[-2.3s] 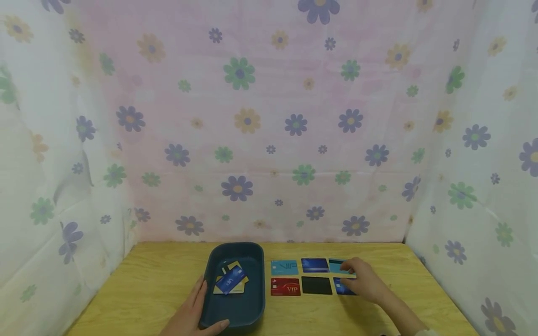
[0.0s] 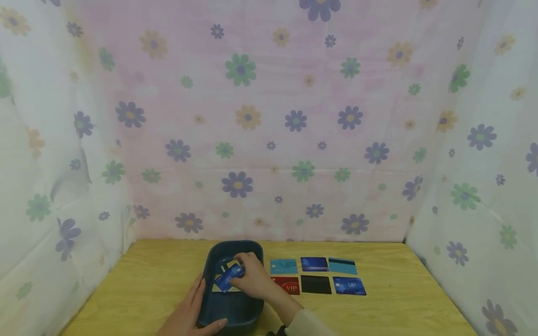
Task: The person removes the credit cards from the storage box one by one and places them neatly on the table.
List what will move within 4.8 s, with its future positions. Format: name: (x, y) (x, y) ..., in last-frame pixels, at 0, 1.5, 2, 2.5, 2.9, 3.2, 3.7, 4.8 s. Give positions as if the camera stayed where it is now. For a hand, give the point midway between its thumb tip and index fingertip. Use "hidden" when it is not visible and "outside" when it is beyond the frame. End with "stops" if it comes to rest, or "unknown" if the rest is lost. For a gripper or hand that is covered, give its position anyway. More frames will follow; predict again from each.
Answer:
right hand: (226, 270) (226, 280) (225, 279) (225, 272) (224, 274) (221, 274) (218, 270) (238, 266)

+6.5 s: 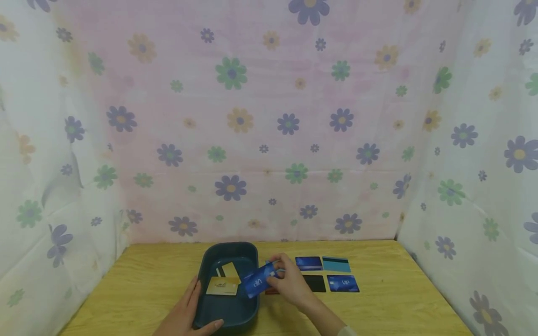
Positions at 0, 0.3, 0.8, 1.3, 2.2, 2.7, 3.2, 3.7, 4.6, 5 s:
blue VIP card: (259, 280) (265, 282) (278, 284) (280, 301) (280, 308) (279, 310) (280, 311) (280, 311) (284, 314) (284, 314)
right hand: (262, 270) (268, 274) (281, 279) (285, 295) (282, 303) (281, 305) (282, 305) (282, 304) (266, 286) (250, 278)

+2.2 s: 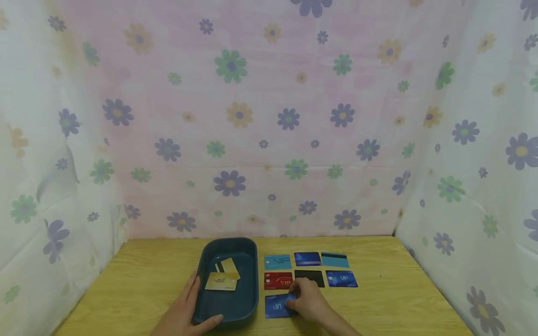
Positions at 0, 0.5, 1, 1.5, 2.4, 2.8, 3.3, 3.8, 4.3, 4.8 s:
right hand: (281, 298) (280, 300) (281, 300) (281, 300) (265, 282) (249, 274) (227, 280) (216, 278) (215, 277) (219, 282)

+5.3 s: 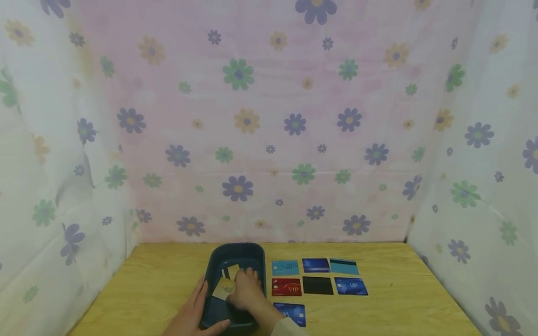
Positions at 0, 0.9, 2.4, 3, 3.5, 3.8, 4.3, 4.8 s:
gold card with printed logo: (225, 289) (228, 285) (227, 279) (223, 283) (223, 282) (223, 283) (225, 284) (233, 282)
right hand: (226, 291) (229, 288) (229, 272) (226, 273) (226, 272) (226, 273) (229, 273) (236, 270)

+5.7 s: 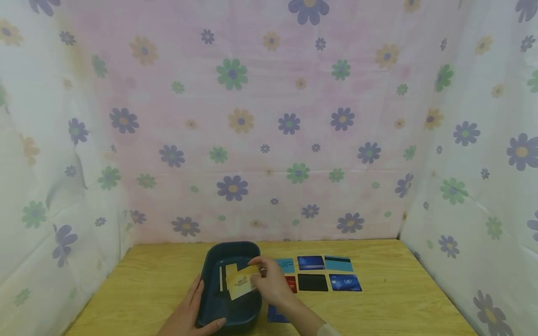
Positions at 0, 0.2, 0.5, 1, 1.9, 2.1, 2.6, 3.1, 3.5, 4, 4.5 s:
gold card with printed logo: (243, 282) (247, 280) (251, 280) (259, 276) (281, 280) (287, 281) (301, 289) (316, 296) (319, 300) stops
right hand: (244, 271) (247, 271) (252, 271) (261, 268) (282, 271) (289, 274) (304, 282) (319, 289) (320, 295) (319, 299) (319, 300)

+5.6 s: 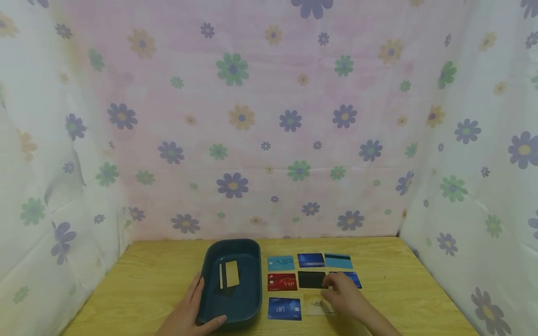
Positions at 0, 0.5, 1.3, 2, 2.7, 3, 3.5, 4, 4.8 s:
gold card with black stripe: (230, 274) (230, 274) (230, 274) (230, 274) (229, 273) (225, 282) (224, 282) (224, 286) (223, 280)
right hand: (315, 289) (293, 283) (255, 283) (226, 269) (227, 271) (226, 273) (221, 279) (223, 283) (222, 272)

